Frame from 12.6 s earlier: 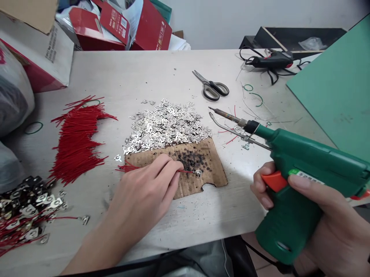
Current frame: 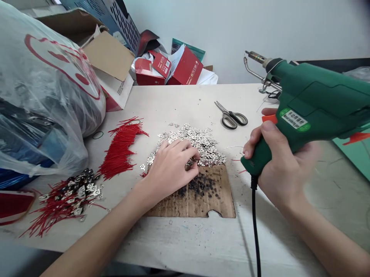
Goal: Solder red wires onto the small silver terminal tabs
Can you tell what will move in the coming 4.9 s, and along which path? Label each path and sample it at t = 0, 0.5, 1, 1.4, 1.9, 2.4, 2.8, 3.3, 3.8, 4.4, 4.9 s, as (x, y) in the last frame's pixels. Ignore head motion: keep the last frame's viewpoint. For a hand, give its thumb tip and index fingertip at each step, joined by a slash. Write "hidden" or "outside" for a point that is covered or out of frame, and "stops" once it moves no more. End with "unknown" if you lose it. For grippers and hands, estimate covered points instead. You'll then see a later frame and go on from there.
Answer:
green soldering gun: (304, 108) (305, 108) (301, 109) (299, 109) (299, 110) (297, 110) (295, 110) (292, 111) stops
right hand: (263, 121)/(265, 117) (265, 122)/(265, 118) (260, 123)/(263, 118) (260, 123)/(261, 119) (259, 122)/(260, 119) (258, 124)/(259, 117) (256, 125)/(257, 119) (255, 124)/(255, 119) stops

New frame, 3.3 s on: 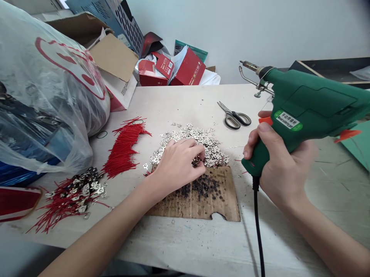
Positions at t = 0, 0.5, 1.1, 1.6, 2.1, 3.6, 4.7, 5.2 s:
green soldering gun: (298, 109) (297, 110) (298, 110) (297, 110) (297, 110) (293, 111) (281, 113) (281, 114)
small silver terminal tab: hidden hidden hidden hidden (197, 161) hidden (205, 200) (205, 200)
left hand: (199, 162)/(200, 162) (199, 162)/(200, 160) (200, 162)/(204, 160) (200, 158)/(202, 159) (198, 162)/(201, 161) (200, 178)/(199, 183) (189, 192)/(192, 193) (191, 189)/(187, 192)
right hand: (260, 123)/(260, 118) (258, 124)/(259, 120) (259, 124)/(259, 118) (259, 123)/(258, 119) (261, 124)/(259, 119) (258, 125)/(256, 122) (254, 128)/(253, 125) (251, 127)/(252, 130)

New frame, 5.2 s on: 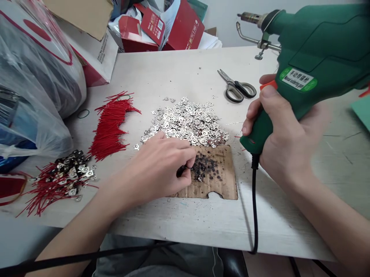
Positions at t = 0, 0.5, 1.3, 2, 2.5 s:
green soldering gun: (309, 64) (309, 65) (306, 69) (301, 73) (290, 80)
left hand: (185, 169)/(181, 172) (185, 170)/(185, 173) (185, 155)/(182, 157) (122, 126)/(120, 129) (123, 155)/(126, 159)
right hand: (261, 90)/(262, 94) (260, 90)/(261, 88) (259, 90)/(255, 89) (254, 93)/(256, 96) (247, 98)/(255, 95)

